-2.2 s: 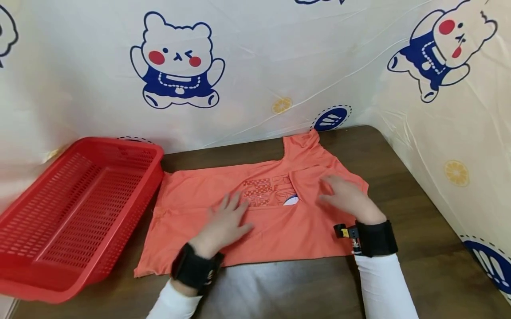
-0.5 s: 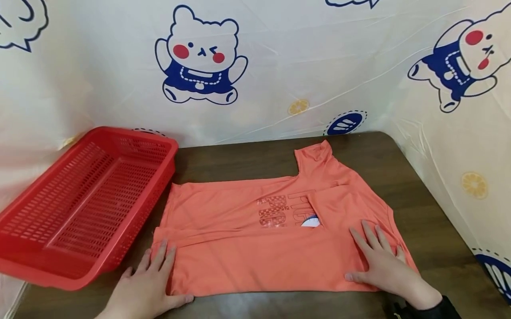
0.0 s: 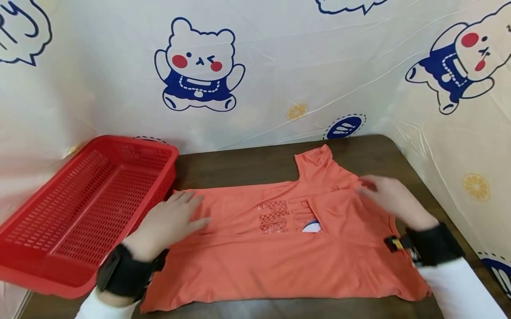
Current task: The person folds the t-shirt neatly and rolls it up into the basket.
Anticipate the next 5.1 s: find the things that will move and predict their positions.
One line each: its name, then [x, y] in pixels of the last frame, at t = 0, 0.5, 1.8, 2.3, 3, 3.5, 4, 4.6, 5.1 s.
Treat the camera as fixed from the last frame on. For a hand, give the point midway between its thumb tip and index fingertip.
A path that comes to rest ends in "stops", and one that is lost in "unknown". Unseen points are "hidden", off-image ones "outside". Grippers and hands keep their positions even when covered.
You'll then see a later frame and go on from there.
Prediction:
orange t-shirt: [279, 239] [278, 238] [284, 257] stops
left hand: [199, 212] [207, 194] [152, 274] [257, 256] [340, 255] [332, 269] [314, 273] [170, 234] [164, 236]
right hand: [350, 186] [329, 147] [395, 264] [379, 212] [366, 191] [365, 191] [372, 196] [363, 192] [369, 194]

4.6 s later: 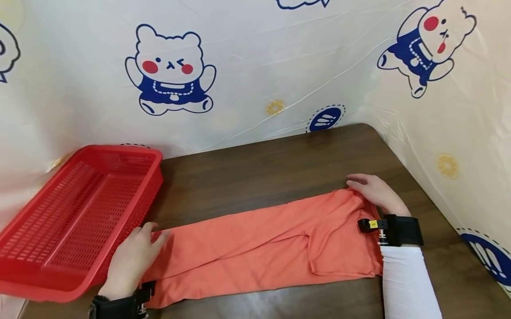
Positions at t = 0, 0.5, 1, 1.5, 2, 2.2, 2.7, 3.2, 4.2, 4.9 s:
orange t-shirt: [265, 249] [265, 248] [267, 247] [268, 244] [268, 241] [268, 240] [269, 237] stops
left hand: [156, 235] [150, 238] [142, 215] [147, 215] [143, 209] [152, 210] [149, 213] [166, 222] [139, 206] [150, 222]
right hand: [342, 181] [348, 182] [351, 182] [357, 182] [359, 182] [356, 180] [358, 177] [360, 165] [342, 183] [339, 186]

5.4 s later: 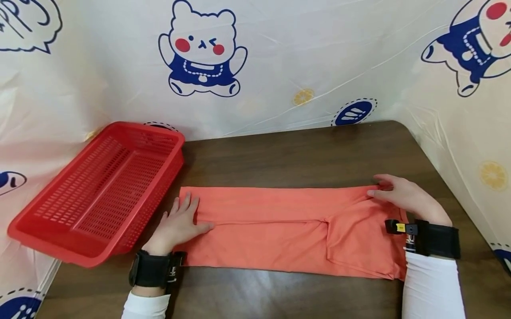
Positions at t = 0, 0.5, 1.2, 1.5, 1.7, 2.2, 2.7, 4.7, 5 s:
orange t-shirt: [289, 229] [290, 229] [287, 230] [286, 230] [285, 229] [286, 228] [287, 229] [255, 234] [251, 234]
left hand: [196, 211] [242, 220] [336, 287] [318, 265] [267, 216] [216, 215] [203, 231] unknown
right hand: [364, 186] [390, 182] [376, 179] [362, 184] [355, 194] [355, 200] [353, 192] [312, 213] [291, 232]

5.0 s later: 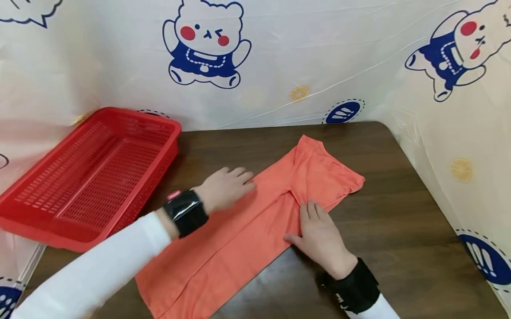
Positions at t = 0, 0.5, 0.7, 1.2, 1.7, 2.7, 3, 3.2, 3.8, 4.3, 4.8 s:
orange t-shirt: [249, 223] [248, 218] [248, 218] [246, 227] [241, 231] [242, 227] stops
left hand: [237, 197] [257, 190] [255, 189] [252, 193] [254, 202] [252, 201] [241, 246] [237, 253] [246, 259] [252, 249] [247, 215]
right hand: [287, 221] [280, 227] [283, 230] [288, 224] [278, 230] [288, 206] [284, 187] [281, 180] [259, 166] [242, 160] [255, 178]

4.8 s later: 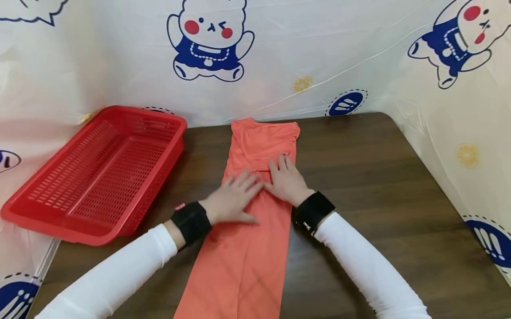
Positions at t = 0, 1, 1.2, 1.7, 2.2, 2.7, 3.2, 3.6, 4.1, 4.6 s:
orange t-shirt: [252, 217] [261, 212] [262, 213] [261, 215] [260, 218] [260, 217] [260, 216] [261, 218] [261, 212] [261, 204]
right hand: [260, 171] [248, 154] [248, 154] [255, 165] [266, 225] [277, 282] [278, 281] [258, 212] [225, 250] [227, 235]

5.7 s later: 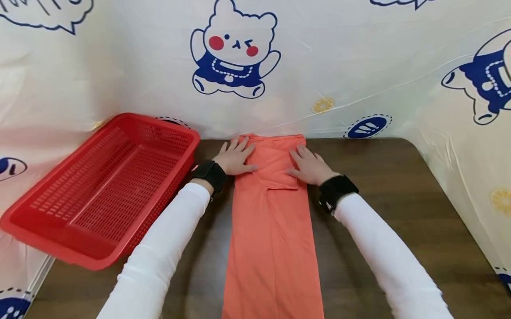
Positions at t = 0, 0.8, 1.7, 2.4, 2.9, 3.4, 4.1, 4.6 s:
orange t-shirt: [272, 229] [273, 252] [273, 250] [273, 252] [274, 250] stops
left hand: [249, 157] outside outside outside outside outside outside outside
right hand: [280, 161] outside outside outside outside outside outside outside

